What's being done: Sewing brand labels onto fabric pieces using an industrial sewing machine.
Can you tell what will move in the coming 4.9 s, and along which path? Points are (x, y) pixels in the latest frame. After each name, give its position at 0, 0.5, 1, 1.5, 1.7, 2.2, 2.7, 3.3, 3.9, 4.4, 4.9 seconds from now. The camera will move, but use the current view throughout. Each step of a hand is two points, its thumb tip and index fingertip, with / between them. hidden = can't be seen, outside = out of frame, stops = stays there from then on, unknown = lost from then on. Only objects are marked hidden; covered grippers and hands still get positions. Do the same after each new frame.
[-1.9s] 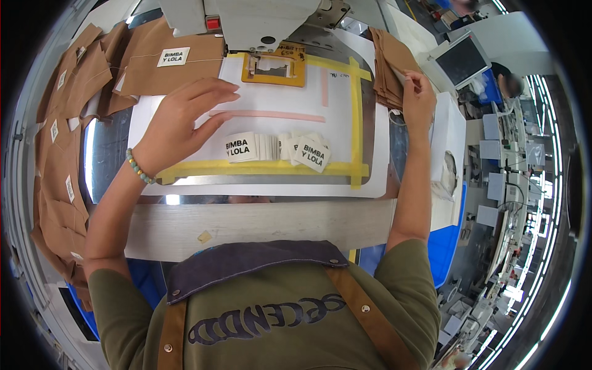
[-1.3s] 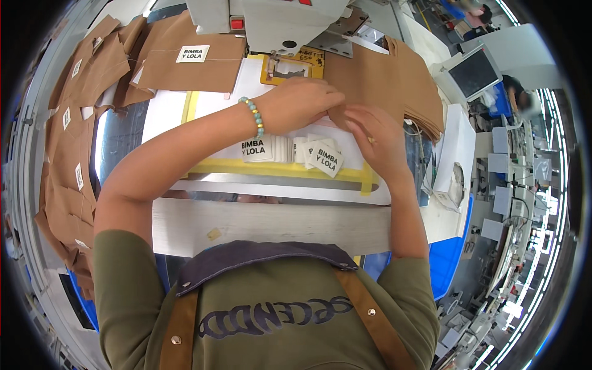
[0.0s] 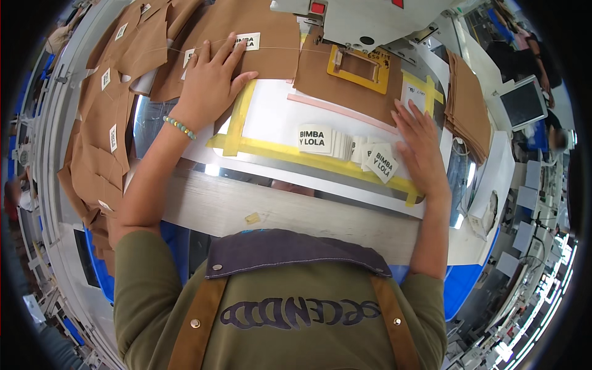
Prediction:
white brand label: (382, 164) (382, 164) (382, 164) (382, 164) (382, 164) (382, 164) (383, 163) (393, 89) (359, 70) (354, 68) (355, 68)
left hand: (247, 71)/(240, 40) (289, 128)/(303, 92) (279, 116)/(295, 89) (280, 116)/(295, 90) (282, 115)/(293, 84) (291, 123)/(296, 88) (284, 117)/(294, 83) (289, 113)/(305, 84) (329, 100)/(346, 73) (331, 96)/(341, 75) outside
right hand: (396, 142)/(394, 112) (394, 149)/(395, 117) (389, 150)/(390, 118) (390, 153)/(390, 121) (391, 154)/(394, 117) (392, 154)/(392, 120) (390, 174)/(394, 150) (401, 104)/(402, 95) (372, 99)/(375, 84) (359, 95)/(353, 77) (365, 94)/(358, 75)

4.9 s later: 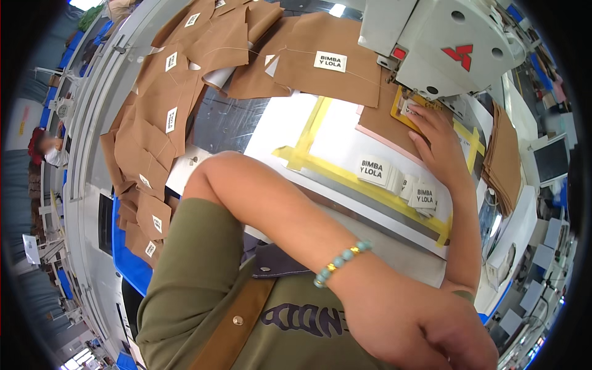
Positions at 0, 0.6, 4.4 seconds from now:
left hand: outside (369, 350)/(382, 356) (350, 116)/(370, 86)

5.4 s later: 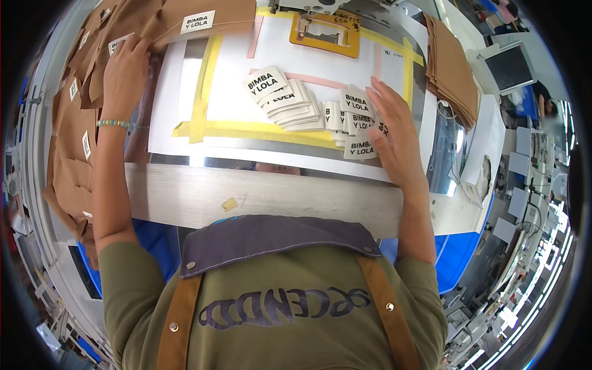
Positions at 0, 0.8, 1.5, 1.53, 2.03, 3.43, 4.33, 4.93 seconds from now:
brown fabric piece with sewn label: (113, 44) (137, 37) stops
brown fabric piece: (198, 22) (215, 16) (207, 10) (207, 10) stops
white brand label: (198, 21) (213, 15) (204, 8) stops
brown fabric piece: hidden (455, 67) (435, 52) (426, 51) (362, 42) (319, 46) (319, 42) (323, 48)
fanned stack of white labels: (285, 99) (296, 131) (288, 121) stops
left hand: (146, 51)/(149, 40) (278, 157)/(308, 118) (220, 40)/(228, 14) (221, 43)/(231, 17) (304, 75)/(319, 65) (249, 88)/(268, 56) (250, 92)/(267, 54) (245, 89)/(259, 61)
right hand: (366, 129)/(368, 94) (418, 98)/(422, 77) (425, 76)/(423, 67) (414, 80)/(409, 71) (352, 90)/(348, 78) (376, 107)/(373, 75) (369, 120)/(368, 81) (373, 116)/(368, 80)

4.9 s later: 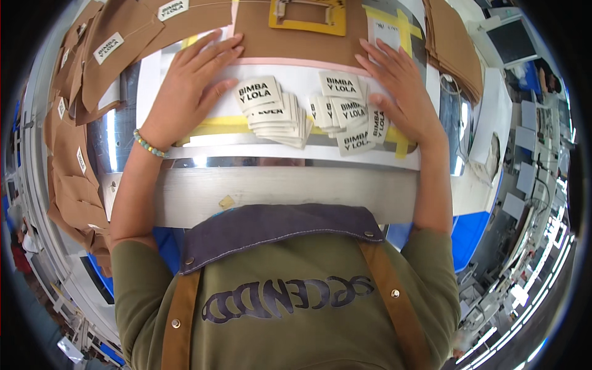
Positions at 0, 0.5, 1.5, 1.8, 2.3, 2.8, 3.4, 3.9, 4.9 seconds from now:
white brand label: (378, 124) (380, 126) (386, 135) (392, 139) (399, 146) (410, 131) (407, 130) (400, 125) (358, 65)
white brand label: hidden hidden hidden (360, 158) (360, 158) (360, 158) (340, 128) (317, 98) (324, 88)
left hand: (228, 81)/(238, 50) (224, 79)/(238, 45) (309, 183)/(351, 164) (311, 167)/(345, 133) (302, 163)/(335, 146) (349, 169)/(368, 154) (346, 187)/(358, 178) (324, 75)/(341, 85) (323, 90)/(331, 68)
right hand: (369, 96)/(360, 57) (371, 143)/(381, 125) (395, 145)/(377, 122) (397, 153)/(386, 133) (397, 143)/(400, 132) (412, 128)/(419, 126) (411, 128)/(416, 127) (404, 122)/(411, 121) (372, 65)/(364, 58)

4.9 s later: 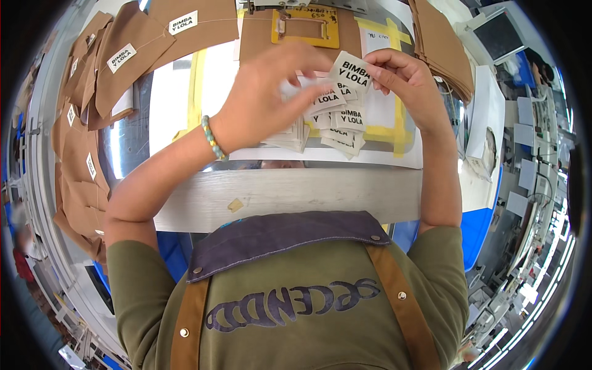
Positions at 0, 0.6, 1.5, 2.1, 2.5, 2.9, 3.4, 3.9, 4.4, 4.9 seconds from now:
white brand label: (353, 72) (307, 40) (306, 31) (302, 28) (303, 27) (301, 17) (307, 18) (288, 23) (277, 28) (278, 29)
left hand: (323, 97)/(329, 76) (282, 55)/(284, 45) (286, 57)/(289, 34) (127, 20)/outside (318, 154)/(350, 108) unknown
right hand: (366, 72)/(358, 66) (321, 35)/(324, 33) (337, 44)/(318, 34) (328, 42)/(298, 34) (329, 39)/(305, 32) (321, 30)/(302, 21) (368, 37)/(353, 18) (395, 32)/(389, 23) stops

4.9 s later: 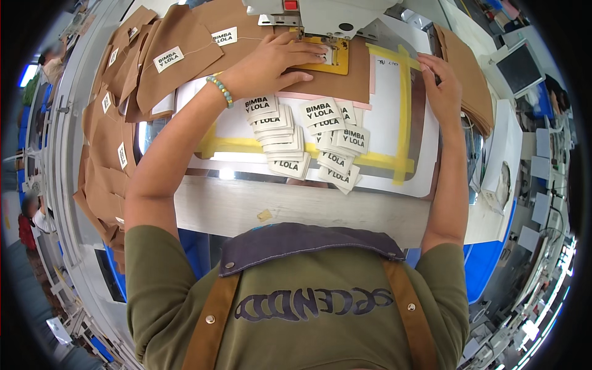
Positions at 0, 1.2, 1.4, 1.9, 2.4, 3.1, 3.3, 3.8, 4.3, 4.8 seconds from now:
brown fabric piece: (226, 37) (226, 37) (226, 37) (226, 37) (226, 37) (157, 66) (149, 75) stops
white brand label: (224, 37) (224, 37) (224, 37) (224, 37) (224, 37) (155, 66) (149, 75) stops
brown fabric piece: (322, 70) (315, 52) (333, 65) (341, 69) (343, 67) (229, 47) (240, 47) (212, 33) (197, 50) (197, 50)
white brand label: (320, 55) (341, 55) (341, 55) (341, 55) (344, 55) (224, 44) (236, 44) (208, 34) (193, 47) (193, 47)
brown fabric piece: hidden hidden hidden hidden (466, 85) (467, 91) (468, 76) (462, 61) (385, 65) (352, 70)
left hand: (307, 77)/(321, 59) (264, 68)/(277, 37) (282, 76)/(295, 45) (296, 68)/(290, 60) (297, 62)/(293, 57) (176, 68)/(182, 54) (191, 69)/(208, 41) (208, 55)/(202, 33) (268, 92)/(275, 60) (306, 111)/(318, 80)
right hand: (424, 67)/(420, 58) (366, 85)/(366, 66) (378, 92)/(378, 76) (386, 97)/(387, 79) (386, 93)/(384, 73) (461, 114)/(464, 103) (460, 93)/(462, 85) (471, 79)/(469, 76) (365, 90)/(350, 79) (399, 93)/(398, 74)

